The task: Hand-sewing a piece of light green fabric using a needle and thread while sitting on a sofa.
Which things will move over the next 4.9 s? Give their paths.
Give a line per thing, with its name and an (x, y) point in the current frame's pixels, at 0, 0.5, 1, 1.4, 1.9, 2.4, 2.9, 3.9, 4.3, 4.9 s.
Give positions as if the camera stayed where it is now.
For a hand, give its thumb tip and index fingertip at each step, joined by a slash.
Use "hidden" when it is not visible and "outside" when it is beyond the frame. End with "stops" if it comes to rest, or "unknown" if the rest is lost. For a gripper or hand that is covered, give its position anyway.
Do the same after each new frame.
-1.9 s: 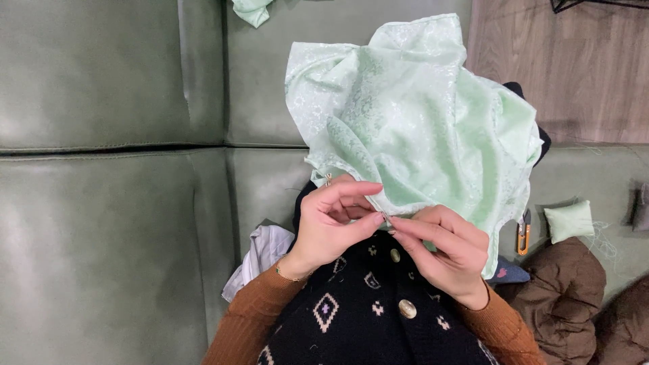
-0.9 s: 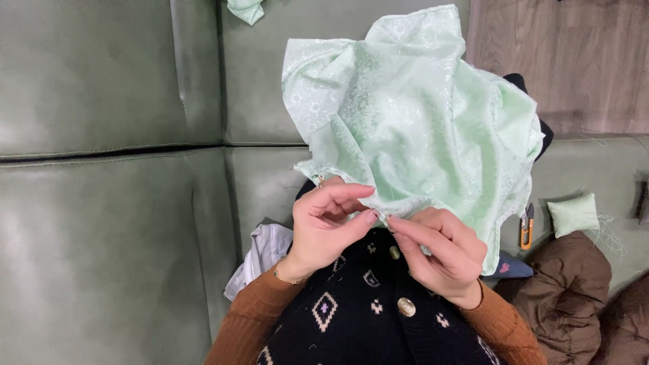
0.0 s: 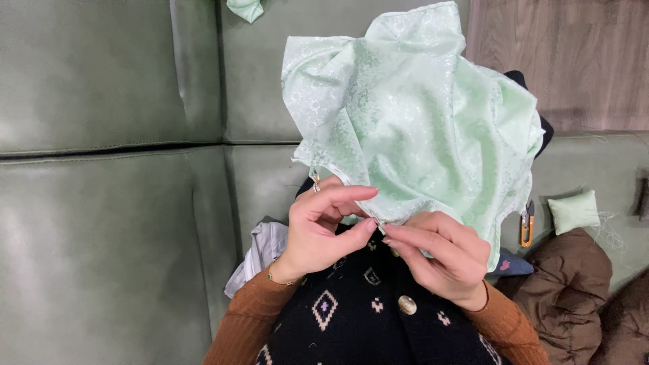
right hand: (392, 234)/(391, 226) (397, 232)/(393, 227) (401, 226)/(394, 228) (401, 226)/(398, 222) (398, 228)/(392, 222) (400, 226)/(393, 225) (390, 235)/(391, 227) (398, 221)/(389, 224) (391, 227)/(385, 226) (387, 230)/(385, 229)

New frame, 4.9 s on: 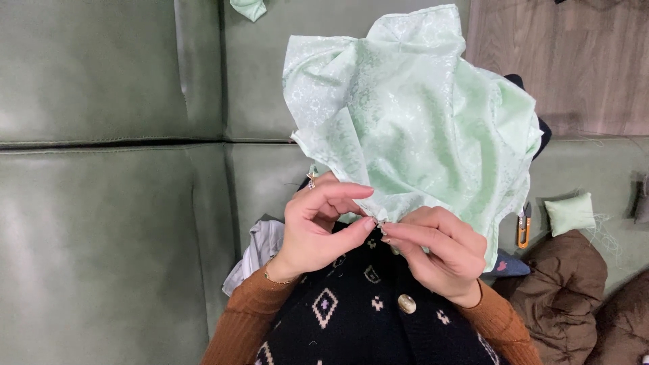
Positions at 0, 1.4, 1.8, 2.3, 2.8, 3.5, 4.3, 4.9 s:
left hand: (371, 221)/(367, 190) (371, 225)/(367, 188) (369, 228)/(365, 192) (374, 225)/(366, 195) (365, 213)/(358, 201) (366, 220)/(360, 194) (365, 225)/(363, 196) (376, 227)/(378, 190)

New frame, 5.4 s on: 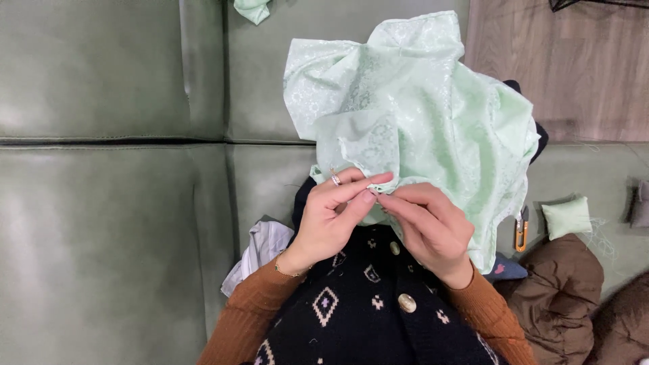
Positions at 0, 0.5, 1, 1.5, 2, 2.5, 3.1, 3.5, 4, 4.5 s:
light green patterned fabric: (418, 137) (416, 139) (414, 140) (408, 140) (406, 137) (412, 135) (408, 131) (405, 128) stops
sewing needle with thread: (376, 194) (396, 191) (466, 123) (524, 54) outside outside (405, 212) (409, 222) (412, 225) (399, 203)
left hand: (369, 192)/(383, 174) (386, 197)/(397, 174) (384, 204)/(387, 177) (361, 187)/(377, 186) (363, 188)/(374, 187) (366, 174)/(362, 182) (354, 166)/(362, 163) (353, 187)/(360, 178) (354, 172)/(358, 158) (354, 182)/(347, 163)
right hand: (389, 196)/(382, 196) (397, 184)/(400, 174) (476, 116)/(475, 127) (517, 52)/(542, 48) outside outside (413, 206)/(406, 214) (418, 218)/(413, 222) (419, 223)/(412, 225) (404, 197)/(400, 199)

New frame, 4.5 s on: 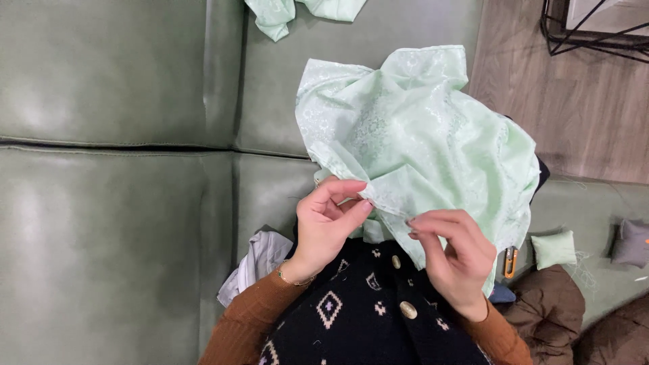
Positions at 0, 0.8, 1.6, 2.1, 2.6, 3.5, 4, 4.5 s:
sewing needle with thread: (411, 229) (383, 220) (382, 225) (382, 227) (381, 229) (381, 229) (381, 232) (380, 234)
left hand: (369, 205)/(364, 187) (374, 221)/(369, 192) (374, 226)/(369, 196) (374, 227)/(368, 199) (375, 230)/(370, 200) stops
right hand: (416, 224)/(412, 226) (403, 229)/(390, 223) (401, 232)/(391, 229) (397, 235)/(388, 232) (396, 239)/(388, 234) (393, 240)/(388, 234) (398, 233)/(389, 233) (386, 240)/(385, 235)

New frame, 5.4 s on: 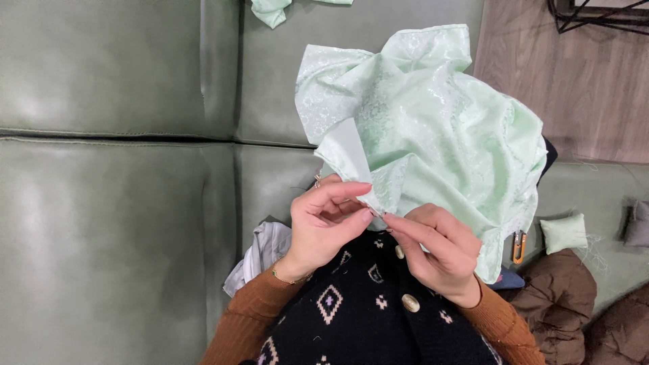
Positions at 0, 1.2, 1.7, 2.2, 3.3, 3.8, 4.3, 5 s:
right hand: (395, 219)/(389, 216) (393, 226)/(387, 226) (401, 224)/(389, 223) (388, 227)/(384, 224) (392, 220)/(387, 219) (393, 223)/(386, 223) (384, 230)/(383, 227) (389, 230)/(391, 224)

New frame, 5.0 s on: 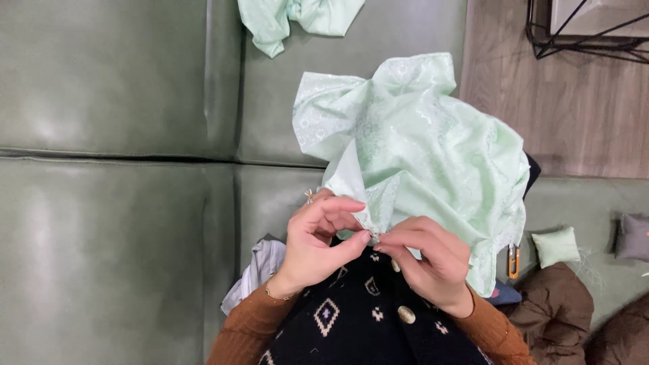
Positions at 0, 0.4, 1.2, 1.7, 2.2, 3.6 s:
sewing needle with thread: (375, 237) (367, 227) (365, 229) stops
left hand: (368, 234)/(361, 208) (356, 223)/(351, 201) (357, 229)/(353, 200) (358, 231)/(354, 201) stops

